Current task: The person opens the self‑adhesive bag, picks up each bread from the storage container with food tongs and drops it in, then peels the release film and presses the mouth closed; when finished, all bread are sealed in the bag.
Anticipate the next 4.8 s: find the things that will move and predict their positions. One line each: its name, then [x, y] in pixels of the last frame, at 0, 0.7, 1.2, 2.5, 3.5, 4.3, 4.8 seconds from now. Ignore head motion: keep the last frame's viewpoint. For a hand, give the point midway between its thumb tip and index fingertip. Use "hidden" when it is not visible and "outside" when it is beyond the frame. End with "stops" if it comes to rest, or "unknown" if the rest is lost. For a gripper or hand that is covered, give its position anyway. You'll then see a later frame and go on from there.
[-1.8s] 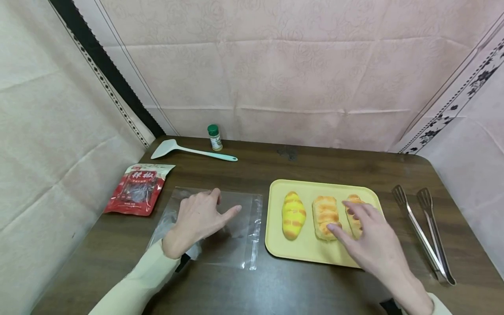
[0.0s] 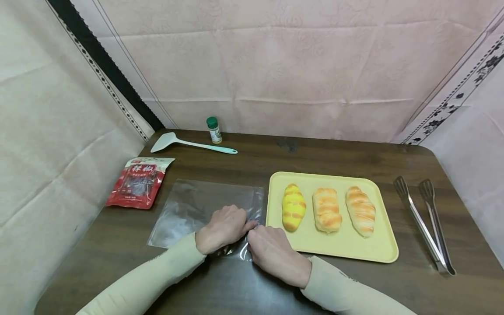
left hand: [245, 228] [238, 221] [235, 220] [227, 212] [223, 225] [221, 224] [225, 219]
right hand: [254, 248] [254, 248] [248, 238] [241, 241] [244, 240] [246, 240] [244, 237]

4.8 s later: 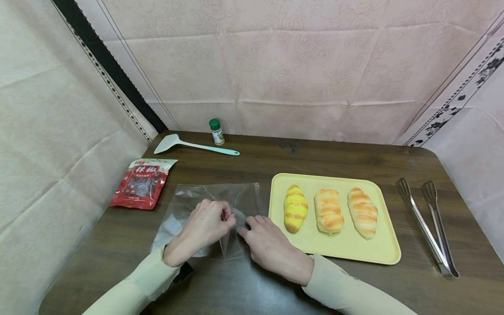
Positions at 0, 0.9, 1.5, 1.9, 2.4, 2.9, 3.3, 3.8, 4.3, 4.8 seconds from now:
metal food tongs: [432, 228] [432, 228] [432, 228] [432, 228] [430, 226] [430, 226] [434, 220] [428, 227] [386, 239] [332, 255]
right hand: [246, 237] [294, 225] [412, 224] [447, 225] [434, 233] [431, 241] [443, 237] [438, 240] [395, 253] [340, 276]

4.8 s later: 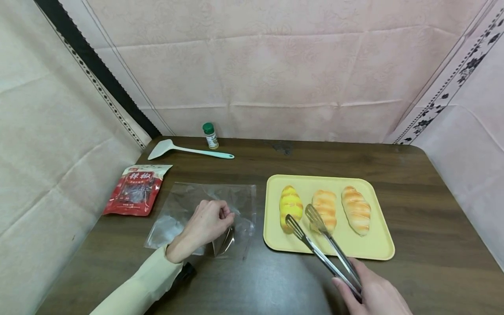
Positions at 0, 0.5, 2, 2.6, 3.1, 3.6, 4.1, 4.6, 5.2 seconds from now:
clear plastic bag: [204, 218] [203, 217] [205, 216] [207, 215] [211, 210] [214, 206] [211, 208] [209, 213] [203, 213]
metal food tongs: [327, 252] [314, 250] [314, 239] [301, 245] [281, 241] [264, 225] [248, 212] [241, 211] [240, 211]
yellow striped bread: [291, 207] [290, 207] [283, 200] [257, 207] [242, 215] [227, 199] [211, 191] [201, 194] [194, 193]
right hand: [336, 273] [326, 270] [330, 269] [321, 275] [304, 266] [284, 245] [264, 229] [249, 224] [253, 225]

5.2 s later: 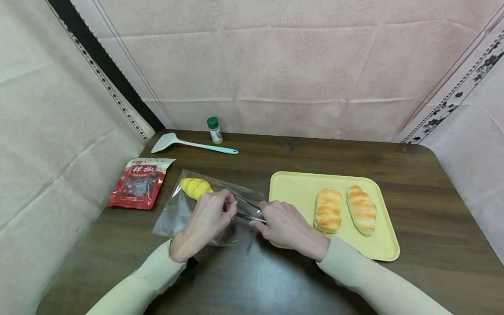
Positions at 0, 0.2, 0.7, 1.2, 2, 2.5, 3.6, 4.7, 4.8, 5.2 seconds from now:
metal food tongs: [244, 209] [250, 212] [283, 225] [325, 242] [361, 261] [357, 262] [358, 257] [335, 250] [329, 250] [305, 245]
rectangular golden bread: [328, 210] [328, 210] [328, 210] [328, 210] [328, 210] [328, 210] [328, 207] [292, 206] [283, 208] [259, 216]
right hand: [257, 222] [267, 226] [301, 245] [339, 271] [369, 282] [367, 285] [368, 279] [348, 276] [342, 277] [325, 271]

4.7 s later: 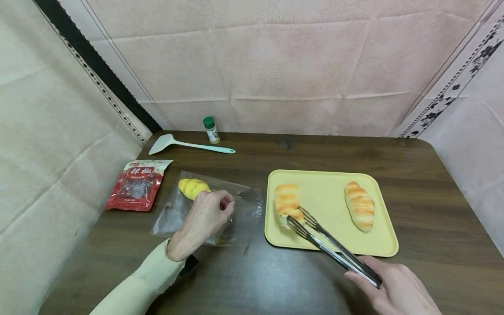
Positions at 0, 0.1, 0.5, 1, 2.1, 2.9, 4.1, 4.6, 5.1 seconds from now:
metal food tongs: [333, 248] [326, 247] [303, 243] [285, 228] [259, 221] [244, 220] [242, 221] [239, 218] [236, 211]
rectangular golden bread: [289, 205] [280, 206] [256, 215] [243, 209] [224, 214] [185, 214] [193, 205] [194, 202] [192, 199]
left hand: [231, 205] [231, 205] [230, 205] [231, 204] [231, 201] [234, 202] [218, 219] [224, 219] [227, 218]
right hand: [346, 273] [339, 274] [323, 269] [301, 245] [280, 234] [265, 223] [265, 230] [261, 227] [253, 220]

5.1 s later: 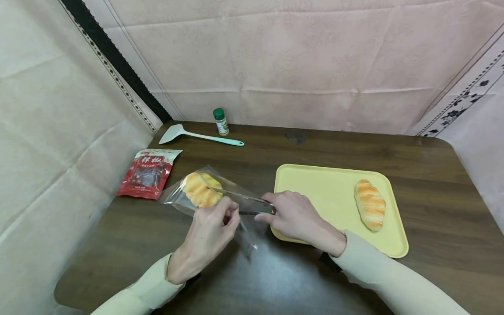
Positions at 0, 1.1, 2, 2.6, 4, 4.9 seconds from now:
metal food tongs: [243, 205] [265, 206] [277, 208] [291, 218] [418, 267] hidden
rectangular golden bread: [200, 191] [190, 196] stops
left hand: [234, 212] [225, 210] [233, 205] [227, 200] stops
right hand: [260, 214] [290, 212] [295, 221] [309, 233] [431, 283] unknown

